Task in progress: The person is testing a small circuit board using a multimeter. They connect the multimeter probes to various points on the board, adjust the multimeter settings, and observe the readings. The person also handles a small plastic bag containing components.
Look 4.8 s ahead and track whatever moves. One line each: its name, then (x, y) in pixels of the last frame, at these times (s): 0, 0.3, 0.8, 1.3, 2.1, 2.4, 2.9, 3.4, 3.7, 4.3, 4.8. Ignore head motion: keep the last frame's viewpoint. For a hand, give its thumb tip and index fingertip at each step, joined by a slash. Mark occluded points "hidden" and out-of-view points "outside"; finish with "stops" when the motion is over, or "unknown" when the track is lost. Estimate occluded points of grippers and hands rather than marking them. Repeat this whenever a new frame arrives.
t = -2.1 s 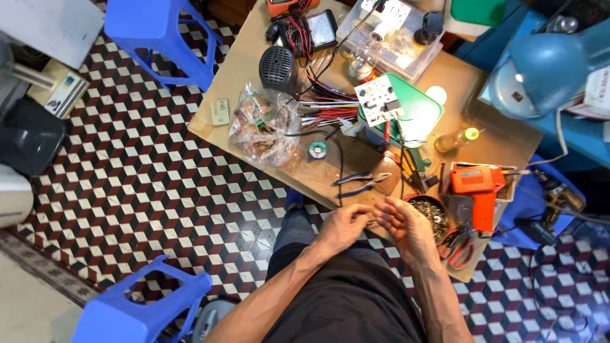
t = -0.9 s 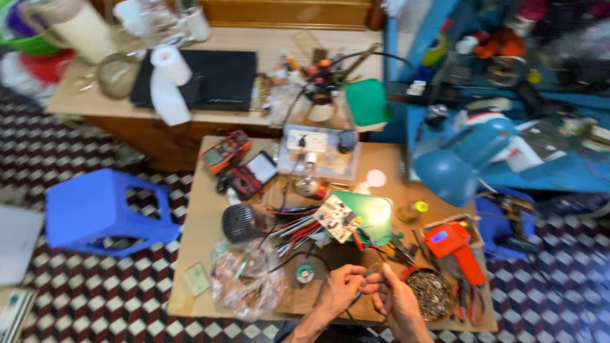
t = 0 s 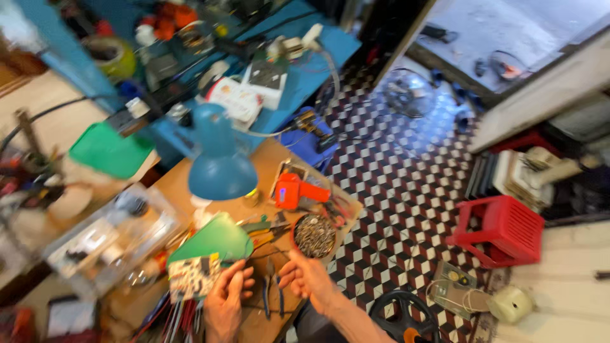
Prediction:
red alligator clip: (217, 284) (217, 284) (217, 284) (217, 284) (217, 284) (217, 284) (217, 284) (222, 279) (220, 281) (227, 277) (232, 282)
left hand: (237, 275)/(241, 263) (157, 303)/(177, 283) outside/(190, 328) (193, 334)/(204, 319) (245, 303)/(250, 297) (240, 297)/(249, 290) (236, 281)/(235, 279) (234, 275)/(234, 273) (234, 274)/(235, 274) (237, 274)/(237, 273) (240, 298)/(241, 293)
right hand: (294, 252)/(285, 274) (281, 228)/(274, 247) (249, 230)/(248, 241) (240, 240)/(240, 247) (249, 228)/(249, 233) (254, 229)/(257, 238) (255, 241)/(259, 251) (258, 241)/(261, 250) (254, 244)/(259, 252) (257, 244)/(262, 253) (265, 243)/(273, 254)

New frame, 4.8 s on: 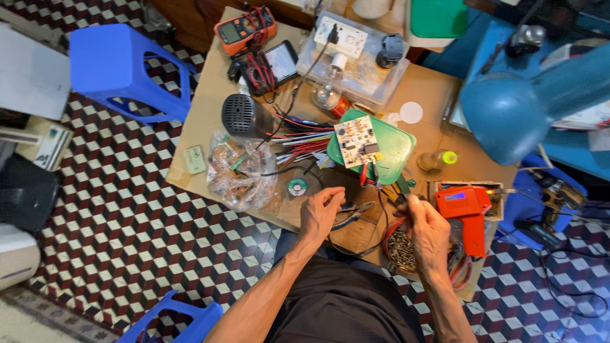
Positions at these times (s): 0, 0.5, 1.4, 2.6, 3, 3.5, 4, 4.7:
left hand: (341, 193)/(341, 190) (260, 193)/(265, 196) (280, 164)/(286, 165) (285, 166)/(286, 162) (275, 160)/(273, 154) (281, 124)/(289, 128) (269, 143)/(274, 154) (214, 67)/(212, 70)
right hand: (414, 199)/(399, 210) (344, 212)/(339, 228) (313, 221)/(312, 224) (407, 209)/(400, 210) (438, 227)/(423, 239) (498, 252)/(483, 248) (434, 194)/(410, 208) (346, 172)/(337, 175)

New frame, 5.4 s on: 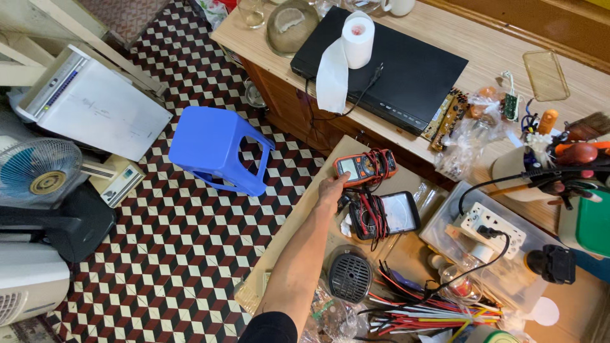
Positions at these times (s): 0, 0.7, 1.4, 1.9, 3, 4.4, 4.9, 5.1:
orange digital multimeter: (365, 167) (350, 147) hidden outside outside outside outside outside
left hand: (349, 173)/(343, 178) (350, 145)/(335, 140) unknown
right hand: (420, 318)/(412, 320) (438, 328)/(430, 327) outside outside outside outside outside outside

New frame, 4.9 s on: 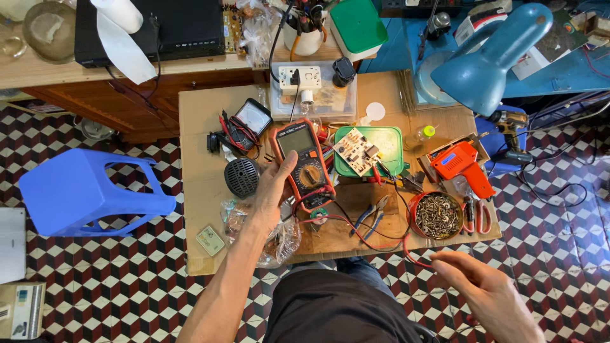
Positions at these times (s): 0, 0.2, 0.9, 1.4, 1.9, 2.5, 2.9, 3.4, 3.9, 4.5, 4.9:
orange digital multimeter: (304, 165) (327, 187) (309, 211) (302, 212) (300, 211) (303, 201) (301, 202) (297, 206) (300, 202) (285, 191) (277, 189)
left hand: (292, 158)/(299, 157) (314, 178)/(322, 179) (296, 205)/(306, 205) (287, 208)/(299, 204) (286, 207)/(297, 204) (290, 190)/(302, 193) (287, 191)/(298, 193) (287, 192)/(298, 189) (286, 192)/(297, 192) (276, 196)/(279, 187) (269, 195)/(271, 185)
right hand: (442, 262)/(436, 259) (375, 235)/(372, 232) (318, 224)/(329, 225) (312, 222)/(326, 228) (309, 221)/(323, 227) (303, 216)/(311, 209) (300, 217)/(306, 211) (301, 220)/(306, 212) (301, 216)/(308, 208) (298, 197)/(308, 202) (292, 191)/(301, 197)

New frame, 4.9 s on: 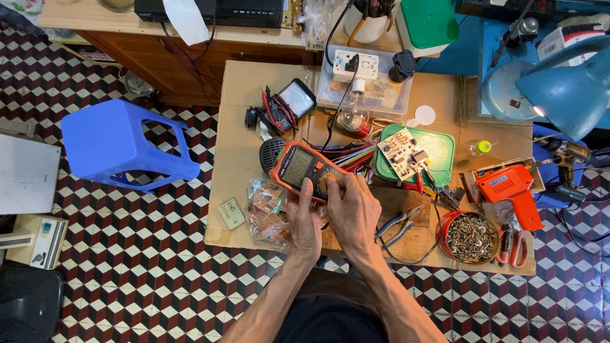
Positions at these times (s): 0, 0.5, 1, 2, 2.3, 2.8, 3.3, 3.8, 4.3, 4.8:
orange digital multimeter: (314, 177) (311, 175) (242, 200) (361, 179) (461, 251) (473, 232) (505, 233) (487, 229) stops
red multimeter probe: hidden hidden hidden outside outside outside (547, 313) (504, 263) (429, 240) (312, 151)
black multimeter probe: hidden hidden hidden hidden hidden hidden hidden (501, 287) (441, 253) (531, 283)
left hand: (307, 182)/(308, 172) (302, 181)/(305, 172) (224, 197)/(230, 190) (350, 153)/(364, 162) (461, 228)/(450, 226) (473, 227)/(460, 212) (488, 232)/(477, 221) (508, 272)/(507, 284) (438, 243)/(443, 245) (318, 152)/(319, 140)
right hand: (331, 182)/(338, 189) (329, 180)/(334, 184) (443, 229)/(442, 235) outside outside outside outside/(505, 340) (439, 315)/(436, 299) (450, 246)/(438, 231) (543, 266)/(554, 244)

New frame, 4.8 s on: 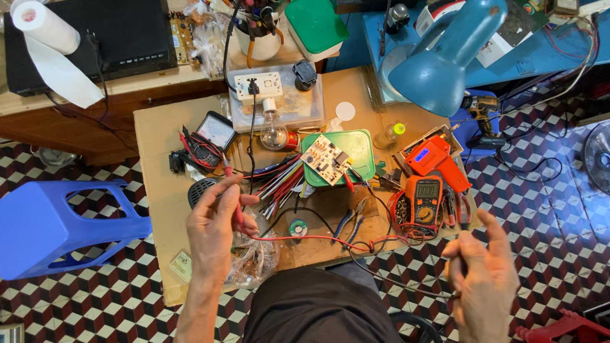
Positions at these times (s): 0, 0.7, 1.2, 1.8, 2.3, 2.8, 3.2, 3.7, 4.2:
red multimeter probe: (233, 189) (300, 189) (360, 223) (362, 186) (351, 181) (375, 186) (381, 188) (378, 191) (447, 166)
black multimeter probe: (461, 255) (459, 201) (382, 217) (350, 214) (339, 206) (327, 219) (349, 212) (352, 212) (263, 228)
left hand: (236, 189)/(239, 173) (313, 196)/(308, 186) (362, 238)/(362, 213) (358, 241)/(362, 223) (343, 226)/(348, 211) (333, 230)/(344, 219) (359, 231)/(368, 230) (357, 231)/(371, 227) (275, 239)/(251, 218)
right hand: (467, 238)/(473, 214) (448, 205)/(446, 183) (389, 230)/(375, 199) (365, 233)/(343, 197) (355, 234)/(332, 190) (372, 231)/(350, 199) (377, 238)/(361, 198) (375, 241)/(358, 205) (436, 170)/(443, 159)

